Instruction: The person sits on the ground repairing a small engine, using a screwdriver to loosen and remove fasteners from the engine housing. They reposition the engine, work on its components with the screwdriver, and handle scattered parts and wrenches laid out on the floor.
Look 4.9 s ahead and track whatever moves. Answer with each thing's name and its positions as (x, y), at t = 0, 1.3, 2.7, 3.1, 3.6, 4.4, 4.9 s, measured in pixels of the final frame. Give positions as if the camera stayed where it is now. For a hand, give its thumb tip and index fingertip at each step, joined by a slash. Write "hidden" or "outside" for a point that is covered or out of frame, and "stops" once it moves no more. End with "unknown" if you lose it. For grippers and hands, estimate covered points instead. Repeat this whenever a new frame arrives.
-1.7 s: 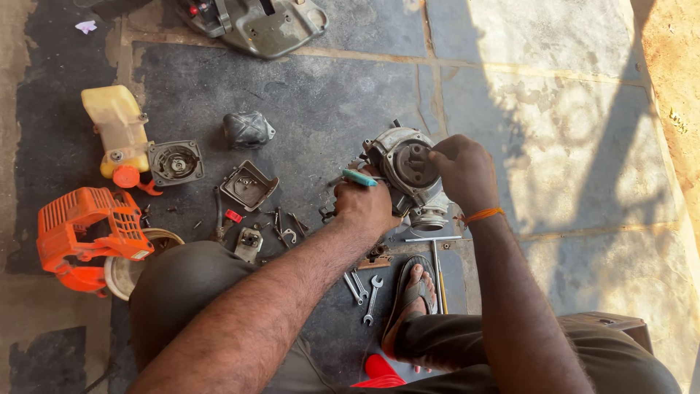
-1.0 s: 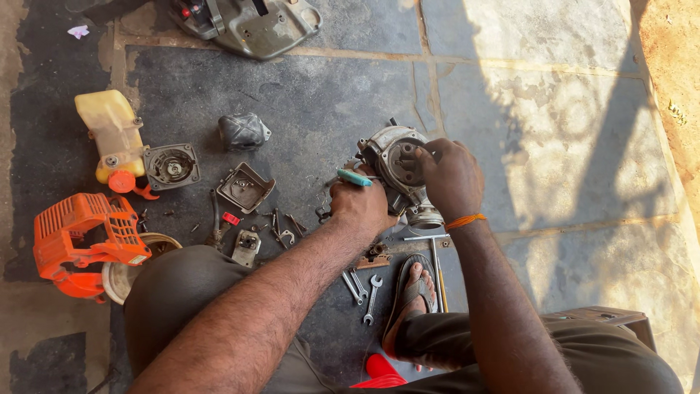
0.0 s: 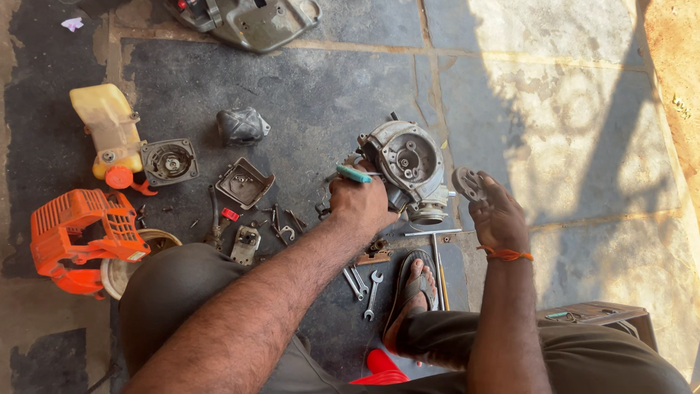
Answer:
silver engine block: (396, 175) (391, 180) (376, 176) (379, 196) (382, 202) (401, 197) (397, 174)
round dark metal clutch: (469, 184) (334, 300) stops
teal T-handle screwdriver: (357, 174) (354, 178) (339, 176) (341, 194) (344, 199) (351, 190) hidden
left hand: (398, 223)/(356, 184) (394, 227)/(352, 191) (378, 226)/(338, 190) (384, 243)/(343, 208) (384, 249)/(344, 211) (409, 228)/(384, 194) (396, 188)/(380, 164)
right hand: (490, 179)/(480, 173) (441, 167)/(445, 162) (422, 193)/(420, 194) (336, 316)/(339, 310) (440, 199)/(439, 202) (356, 207)/(365, 190) (367, 143)/(377, 135)

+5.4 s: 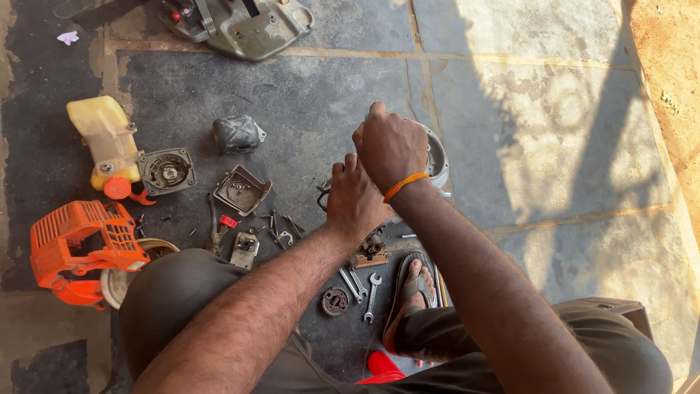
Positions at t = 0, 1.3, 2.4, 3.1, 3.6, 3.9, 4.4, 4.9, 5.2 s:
silver engine block: (396, 175) (391, 176) (461, 223) (471, 209) (473, 211) (472, 207) (479, 206) stops
teal T-handle screwdriver: hidden (462, 49) (417, 265) (570, 215) (624, 189) (622, 194) (627, 193) (624, 184) (625, 181)
left hand: (408, 205)/(379, 164) (386, 219)/(359, 165) (449, 267)/(418, 207) (460, 258)/(428, 188) (460, 262)/(429, 196) (461, 259)/(432, 191) (465, 256)/(435, 191) (465, 255)/(435, 181) (470, 255)/(438, 188)
right hand: (367, 127)/(377, 137) (469, 40)/(484, 18) (415, 255)/(402, 253) (566, 198)/(545, 215) (624, 169)/(624, 188) (625, 177)/(613, 195) (629, 172)/(615, 191) (624, 167)/(621, 190) (621, 176)/(623, 174)

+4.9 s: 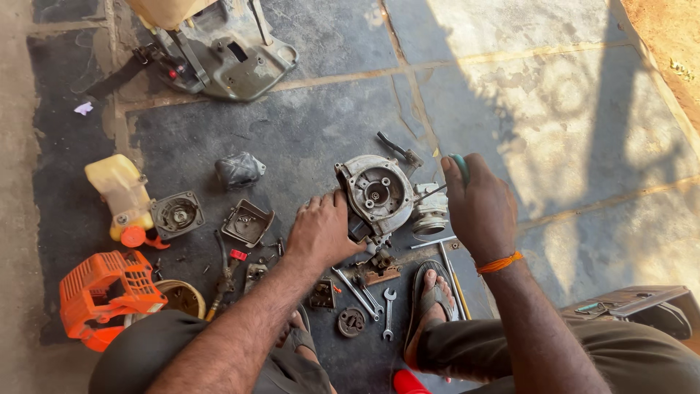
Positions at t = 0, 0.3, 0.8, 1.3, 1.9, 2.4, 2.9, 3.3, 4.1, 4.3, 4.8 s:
silver engine block: (370, 204) (372, 206) (375, 209) (378, 200) (395, 188) (422, 176) (416, 188) (411, 205) (415, 198) (410, 193) (405, 193)
teal T-handle screwdriver: (454, 173) (453, 172) hidden hidden hidden hidden (521, 160) (495, 201) (484, 201) (460, 191) (470, 184)
left hand: (367, 250)/(333, 191) (369, 250)/(337, 196) (371, 253)/(339, 202) (376, 248)/(342, 191) (390, 240)/(357, 186) (412, 230)/(384, 170) (396, 238)/(370, 177) (387, 247)/(370, 188) (371, 197)/(390, 150) (387, 193)/(383, 154) (405, 186)/(380, 154)
right hand: (445, 160)/(458, 178) (441, 168)/(455, 165) (422, 162)/(447, 174) (434, 150)/(455, 169) (466, 141)/(476, 146) (479, 171)/(484, 152) (514, 178)/(504, 153) (502, 207)/(483, 180) (484, 224)/(460, 190) (485, 203)/(455, 177) (474, 210)/(445, 169)

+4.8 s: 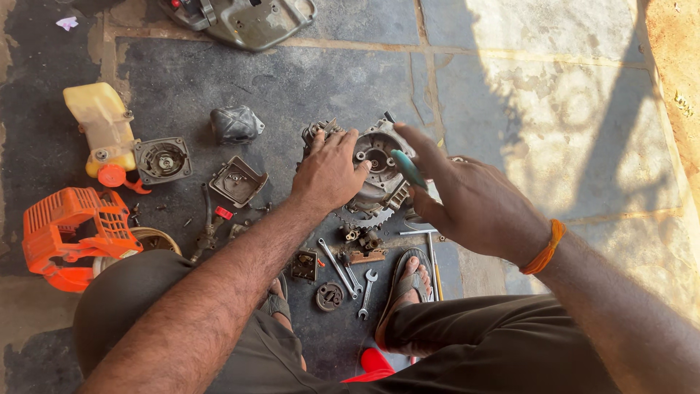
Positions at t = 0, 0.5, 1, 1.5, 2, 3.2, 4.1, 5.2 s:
silver engine block: (365, 172) (368, 172) (363, 169) (372, 169) (382, 175) (413, 171) stops
teal T-handle screwdriver: (407, 171) (398, 172) (398, 159) (398, 159) (398, 159) (453, 143) (461, 135) (457, 140)
left hand: (366, 165)/(349, 131) (361, 159)/(354, 125) (359, 150)/(355, 125) (377, 139)/(379, 129) (382, 146)/(384, 128) (423, 172)/(421, 157) (429, 161)/(430, 155) (428, 169)/(423, 163)
right hand: (410, 196)/(393, 154) (411, 177)/(387, 146) (421, 157)/(412, 170) (430, 161)/(406, 176) (431, 169)/(412, 190) (459, 129)/(436, 121) (457, 121)/(449, 108) (457, 122)/(440, 119)

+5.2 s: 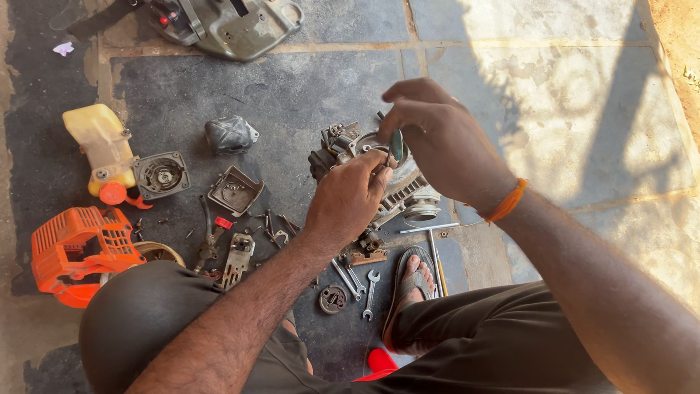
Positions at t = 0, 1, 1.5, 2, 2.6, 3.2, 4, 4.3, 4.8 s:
teal T-handle screwdriver: (395, 147) (399, 149) (398, 146) (396, 134) (400, 134) (403, 147) (407, 130) (401, 140) (384, 124)
left hand: (388, 172)/(386, 167) (393, 175)/(389, 169) (397, 178)/(391, 170) (396, 177)/(391, 170) (400, 177)/(392, 171) (400, 178)/(394, 169) (398, 178)/(392, 170) (400, 176)/(393, 168) (370, 187)/(353, 177)
right hand: (401, 128)/(384, 126) (400, 126)/(380, 134) (399, 137)/(385, 140) (392, 143)/(389, 128) (400, 140)/(388, 108) (407, 136)/(384, 137) (399, 123)/(406, 104) (406, 131)/(384, 135) (373, 137)/(407, 117)

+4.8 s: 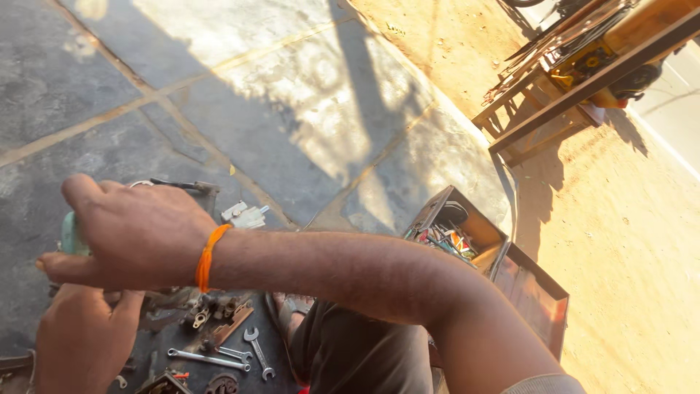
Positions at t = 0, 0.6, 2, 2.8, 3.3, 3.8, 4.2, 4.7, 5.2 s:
teal T-handle screwdriver: (74, 235) (82, 221) hidden (176, 209) (166, 208) (170, 200) (176, 208) stops
left hand: (140, 283)/(118, 284) (151, 265)/(135, 248) (181, 248)/(172, 232) (215, 246)/(203, 240) (204, 243)/(192, 235) (194, 239)/(195, 224) (195, 237)/(198, 224) stops
right hand: (44, 266)/(94, 215) (62, 238)/(33, 204) (135, 224)/(120, 203) (176, 221)/(159, 200) (172, 209)/(154, 201) (167, 212)/(161, 185) (165, 198)/(147, 198) (168, 195)/(146, 192) (162, 201)/(148, 204)

